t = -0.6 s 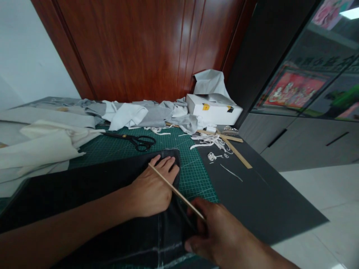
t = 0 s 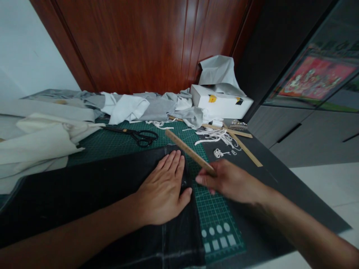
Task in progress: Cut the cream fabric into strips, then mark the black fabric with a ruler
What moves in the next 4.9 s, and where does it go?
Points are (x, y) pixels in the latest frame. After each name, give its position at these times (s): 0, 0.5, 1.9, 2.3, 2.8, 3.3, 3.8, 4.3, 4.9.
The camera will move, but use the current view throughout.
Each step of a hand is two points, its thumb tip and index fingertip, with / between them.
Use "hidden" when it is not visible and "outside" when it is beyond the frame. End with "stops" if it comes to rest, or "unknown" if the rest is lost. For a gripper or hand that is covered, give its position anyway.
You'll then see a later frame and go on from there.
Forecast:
long wooden ruler: (216, 175) (191, 141) (196, 141) (195, 140) (197, 138) (210, 155) (207, 174) (210, 184) (212, 190)
left hand: (189, 189)/(184, 160) (189, 190)/(184, 160) (191, 190)/(188, 160) (192, 190)/(193, 162) (192, 192)/(197, 165) (193, 193)/(194, 164) (193, 192)/(189, 163) stops
right hand: (195, 181)/(206, 189) (176, 147)/(184, 146) (181, 150)/(190, 146) (183, 148)/(191, 149) (184, 147)/(191, 146) (197, 165)/(200, 164) (188, 182)/(189, 180) (188, 184)/(192, 189) (188, 196)/(198, 197)

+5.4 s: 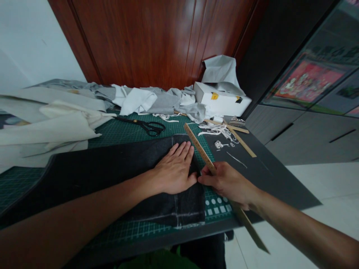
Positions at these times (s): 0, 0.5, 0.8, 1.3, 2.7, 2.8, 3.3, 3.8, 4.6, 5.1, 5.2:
long wooden ruler: (216, 175) (217, 184) (222, 184) (219, 190) (197, 131) (196, 130) (197, 132) (198, 130) (201, 128) (199, 151) (203, 156)
right hand: (200, 182)/(206, 183) (198, 196)/(204, 189) (201, 192)/(213, 196) (207, 204)/(201, 187) (187, 137)/(187, 137) (187, 136)/(187, 136) (185, 138)/(189, 136) (188, 138)/(193, 138) (191, 127)/(198, 132) (189, 135)/(192, 146) (191, 138)/(191, 146)

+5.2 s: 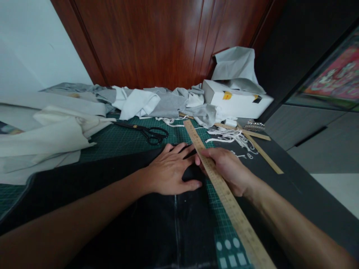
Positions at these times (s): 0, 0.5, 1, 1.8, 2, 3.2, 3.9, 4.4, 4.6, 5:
long wooden ruler: (215, 178) (211, 191) (205, 194) (196, 191) (196, 189) (196, 191) (198, 202) stops
left hand: (201, 185)/(201, 160) (200, 186)/(203, 155) (195, 183)/(195, 149) (195, 169)/(195, 156) (195, 170)/(195, 157) (195, 171)/(199, 158) (196, 176)/(196, 157) stops
right hand: (199, 152)/(199, 163) (204, 166)/(197, 156) (188, 165)/(196, 158) (202, 170)/(198, 157) (202, 170)/(198, 156) (203, 170)/(198, 157) (194, 168)/(197, 174) (193, 191)/(204, 203) (201, 196)/(208, 208) (203, 192)/(204, 193)

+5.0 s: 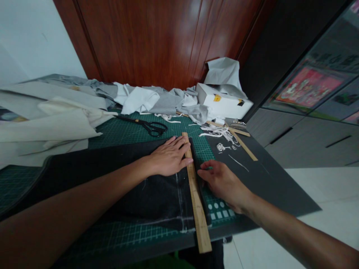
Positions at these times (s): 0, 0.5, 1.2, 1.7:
right hand: (198, 170)/(198, 172) (205, 183)/(211, 191) (208, 196)/(205, 183) (191, 138)/(191, 135)

